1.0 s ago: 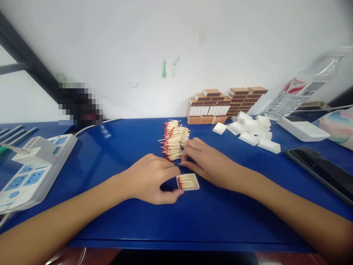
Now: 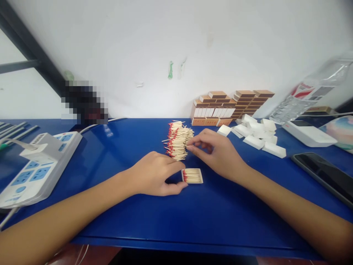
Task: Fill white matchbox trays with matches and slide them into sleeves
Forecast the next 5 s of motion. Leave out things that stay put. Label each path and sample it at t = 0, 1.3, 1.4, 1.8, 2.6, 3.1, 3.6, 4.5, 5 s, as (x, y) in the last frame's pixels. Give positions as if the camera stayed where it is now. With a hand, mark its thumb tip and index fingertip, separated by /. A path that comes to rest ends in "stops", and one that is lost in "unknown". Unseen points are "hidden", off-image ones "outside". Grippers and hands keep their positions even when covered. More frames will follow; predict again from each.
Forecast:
white matchbox tray with matches: (192, 176) (191, 176) (190, 172) (184, 155) (187, 161) (188, 169) (188, 169) (193, 181) (192, 178)
small bunch of red-tipped matches: hidden hidden (179, 138) (186, 141) (186, 158) (187, 169) (187, 168) hidden hidden
left hand: (185, 182)/(182, 172) (185, 184)/(179, 174) (184, 180)/(179, 171) (180, 162)/(175, 155) (180, 167)/(178, 159) (181, 175)/(179, 166) (181, 176)/(177, 168) (185, 188)/(181, 179) (185, 186)/(178, 178)
right hand: (189, 147)/(188, 147) (180, 138)/(183, 144) (182, 138)/(183, 143) (192, 142)/(190, 144) (190, 158)/(188, 160) (190, 164)/(185, 167) (189, 170)/(187, 170) (181, 149)/(182, 149) (181, 148)/(185, 152)

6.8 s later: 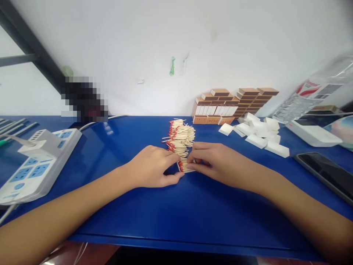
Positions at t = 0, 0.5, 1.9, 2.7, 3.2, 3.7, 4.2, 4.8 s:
white matchbox tray with matches: (188, 166) (188, 168) (191, 181) (190, 175) (187, 164) (187, 165) (187, 166) (189, 169)
few red-tipped matches: hidden hidden (179, 159) (183, 157) (186, 157) (187, 163) (187, 164) hidden
left hand: (182, 173)/(174, 166) (182, 174)/(176, 166) (183, 187)/(179, 178) (182, 182)/(178, 174) (180, 170)/(173, 165) (180, 171)/(174, 165) (181, 172)/(174, 166) (182, 175)/(179, 167)
right hand: (190, 164)/(191, 169) (191, 165)/(193, 167) (183, 159)/(187, 159) (191, 153)/(194, 156) (193, 155)/(198, 159) (191, 164)/(196, 168) (192, 164)/(197, 167) (190, 154)/(188, 158)

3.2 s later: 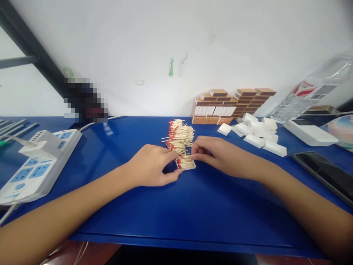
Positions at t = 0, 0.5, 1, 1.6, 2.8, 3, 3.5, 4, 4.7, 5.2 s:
white matchbox tray with matches: (186, 163) (186, 165) (186, 166) (188, 168) (190, 173) (189, 172) (189, 171) (186, 165) stops
few red-tipped matches: (185, 157) (186, 163) (186, 164) hidden hidden hidden hidden hidden hidden hidden
left hand: (180, 170)/(173, 165) (180, 170)/(173, 165) (180, 171)/(174, 166) (181, 175)/(178, 166) (182, 181)/(177, 173) (182, 179)/(177, 171) (182, 179)/(177, 170) (180, 171)/(174, 165) (181, 176)/(177, 167) (181, 173)/(176, 166)
right hand: (192, 155)/(197, 159) (191, 164)/(195, 167) (191, 164)/(196, 167) (189, 154)/(188, 158) (194, 153)/(199, 155) (196, 151)/(200, 153) (193, 154)/(198, 157) (195, 151)/(198, 155) (194, 156)/(199, 160) (193, 156)/(195, 160)

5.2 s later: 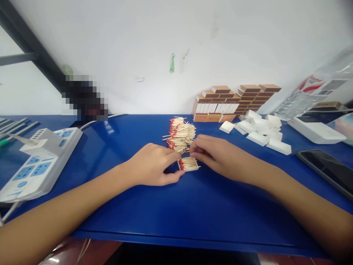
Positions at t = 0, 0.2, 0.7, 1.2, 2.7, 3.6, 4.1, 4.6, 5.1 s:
right hand: (195, 154)/(196, 158) (194, 155)/(200, 158) (193, 164)/(200, 166) (197, 167)/(202, 168) (189, 166)/(193, 168) (189, 165)/(194, 168) (191, 160)/(194, 164) (195, 149)/(195, 150) (230, 121)/(235, 122)

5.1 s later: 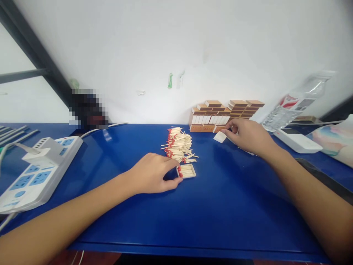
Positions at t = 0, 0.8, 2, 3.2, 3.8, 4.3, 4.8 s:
white matchbox tray with matches: (186, 172) (186, 157) (187, 150) (185, 144) (182, 141) (179, 150) (180, 157)
brown matchbox sleeve: (255, 103) (276, 87) (207, 141) (207, 136) (203, 135) (199, 144) (193, 149)
left hand: (179, 178)/(176, 171) (177, 166)/(178, 157) (177, 160)/(178, 145) (179, 154)/(173, 141) (178, 152)/(173, 139) (182, 153)/(178, 141) (183, 154)/(185, 152)
right hand: (223, 132)/(228, 132) (277, 91)/(281, 96) (211, 137)/(218, 153) (215, 137)/(216, 152) (211, 139)/(210, 151) (207, 144)/(205, 155) (203, 147)/(196, 139)

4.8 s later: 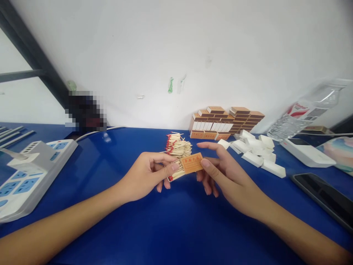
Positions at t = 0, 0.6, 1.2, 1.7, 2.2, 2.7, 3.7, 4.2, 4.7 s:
white matchbox tray with matches: (178, 170) (185, 165) (183, 168) (186, 130) (182, 126) (185, 127) stops
brown matchbox sleeve: (192, 163) (194, 161) (187, 167) (187, 130) (182, 126) (185, 127) stops
empty white matchbox tray: (223, 144) (223, 144) (223, 144) (223, 144) (223, 144) (223, 144) (225, 162) (241, 181) (243, 178)
left hand: (181, 166)/(183, 163) (183, 167)/(183, 159) (188, 179)/(186, 163) (185, 138)/(183, 126) (180, 128)/(177, 126) (183, 127)/(178, 131) (181, 179)/(182, 172) (181, 190)/(180, 183) (183, 193)/(179, 188)
right hand: (203, 160)/(196, 149) (206, 154)/(192, 145) (190, 177)/(183, 163) (202, 159)/(199, 145) (203, 160)/(200, 164) (203, 162)/(200, 166) (207, 159)/(215, 165) (229, 181)/(224, 172) (244, 184)/(244, 172)

